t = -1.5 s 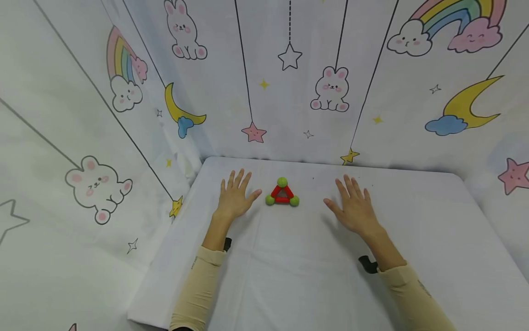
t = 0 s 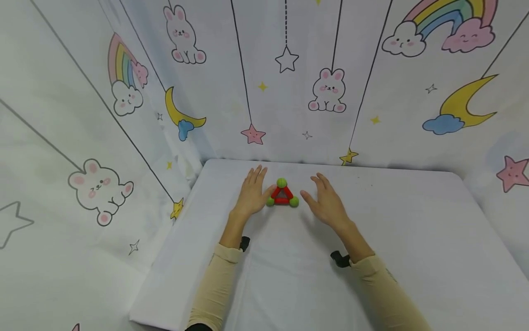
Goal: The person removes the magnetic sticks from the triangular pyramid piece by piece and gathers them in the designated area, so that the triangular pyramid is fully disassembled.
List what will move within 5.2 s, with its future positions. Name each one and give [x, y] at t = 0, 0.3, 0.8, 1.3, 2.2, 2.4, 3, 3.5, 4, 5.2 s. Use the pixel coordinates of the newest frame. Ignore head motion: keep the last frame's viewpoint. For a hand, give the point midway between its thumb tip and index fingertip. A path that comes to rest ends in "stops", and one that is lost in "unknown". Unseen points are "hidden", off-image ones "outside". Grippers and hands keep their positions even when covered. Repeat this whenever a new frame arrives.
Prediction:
green magnetic ball: [282, 183] [282, 183] [282, 183] [282, 183] [282, 181] [282, 181] [275, 179] [268, 178] [264, 179] [262, 189]
left hand: [272, 177] [272, 175] [276, 172] [278, 173] [282, 175] [282, 175] [275, 173] [267, 173] [262, 173] [257, 181]
right hand: [309, 185] [304, 187] [295, 187] [289, 187] [287, 187] [287, 187] [289, 186] [299, 185] [305, 184] [320, 188]

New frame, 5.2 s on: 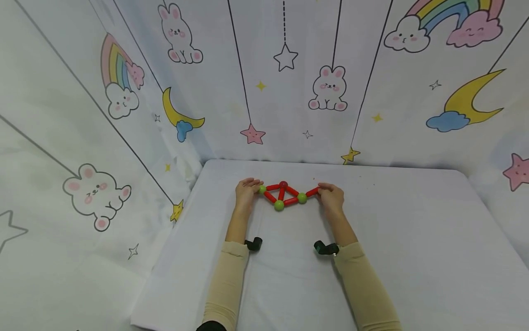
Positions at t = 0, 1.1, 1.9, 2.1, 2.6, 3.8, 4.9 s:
red and green magnetic pyramid: [287, 194] [284, 195] [285, 199] [285, 199] [294, 196] [299, 197] [298, 196]
green magnetic ball: [262, 189] [261, 192] [265, 194] [266, 194] stops
left hand: [257, 182] [256, 181] [262, 186] [264, 186] [267, 189] stops
right hand: [321, 188] [307, 179] [275, 188] [273, 190] [273, 195] [274, 196] [278, 194]

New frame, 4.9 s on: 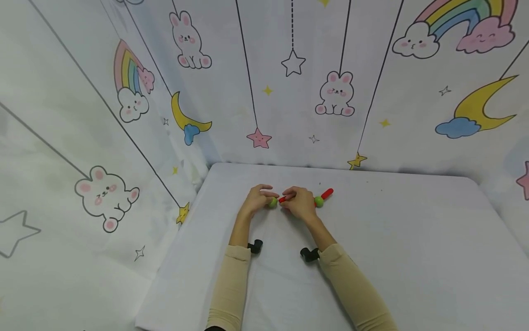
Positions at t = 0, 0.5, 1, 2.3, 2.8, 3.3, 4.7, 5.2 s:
green magnetic ball: [273, 202] [268, 193] [267, 185] [261, 186] stops
red magnetic stick: hidden hidden [286, 209] [288, 209] [287, 208] [288, 207] [291, 210] [278, 199]
left hand: [274, 193] [268, 186] [266, 180] [262, 181] [258, 179] [271, 185] [288, 198] [273, 192]
right hand: [284, 199] [284, 201] [286, 199] [300, 207] [298, 208] [298, 208] [300, 208] [303, 207]

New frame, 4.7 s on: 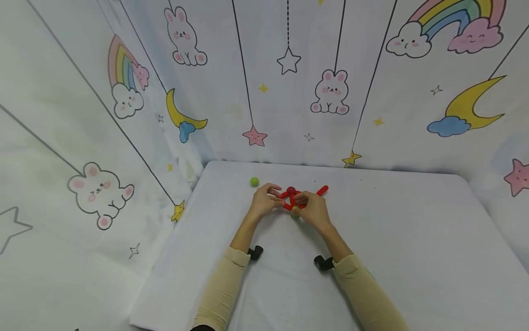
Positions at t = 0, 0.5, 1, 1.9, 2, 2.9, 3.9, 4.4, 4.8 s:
red magnetic stick: [286, 207] [273, 196] [260, 194] [243, 190] stops
left hand: [283, 196] [269, 189] [256, 188] [240, 183] [240, 183] [246, 180] [278, 191] stops
right hand: [295, 205] [298, 204] [299, 205] [299, 205] [299, 205] [300, 194] [295, 186] stops

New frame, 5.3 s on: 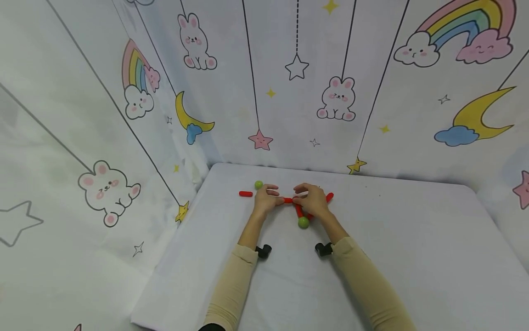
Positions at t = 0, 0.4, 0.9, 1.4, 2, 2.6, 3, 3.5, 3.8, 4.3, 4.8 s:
red magnetic stick: [287, 200] [274, 193] [256, 192] [247, 193] stops
green magnetic ball: [303, 222] [306, 221] [306, 221] [306, 221] [306, 221] [306, 221] [306, 221] [306, 221] [306, 221] [305, 220] [294, 216]
left hand: [282, 194] [268, 187] [248, 185] [238, 187] [237, 191] [237, 190] [236, 188] [238, 183] [244, 182] [247, 182] [252, 182]
right hand: [296, 195] [300, 194] [300, 194] [300, 195] [300, 195] [300, 195] [303, 193] [308, 199] [309, 207] [310, 210] [302, 212]

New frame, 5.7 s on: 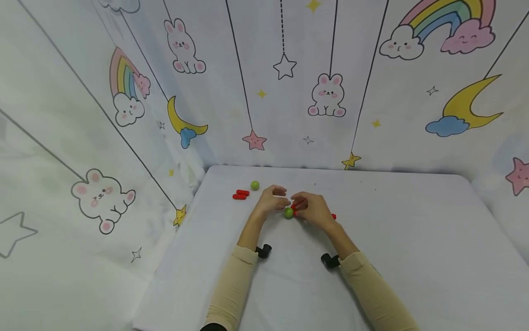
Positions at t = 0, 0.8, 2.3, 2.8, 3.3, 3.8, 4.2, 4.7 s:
green magnetic ball: [288, 212] [288, 214] [287, 213] [277, 193] [270, 180] [269, 180] [269, 182] [268, 185]
left hand: [289, 197] [292, 204] [290, 201] [276, 186] [271, 175] [271, 174] [272, 176] [271, 178]

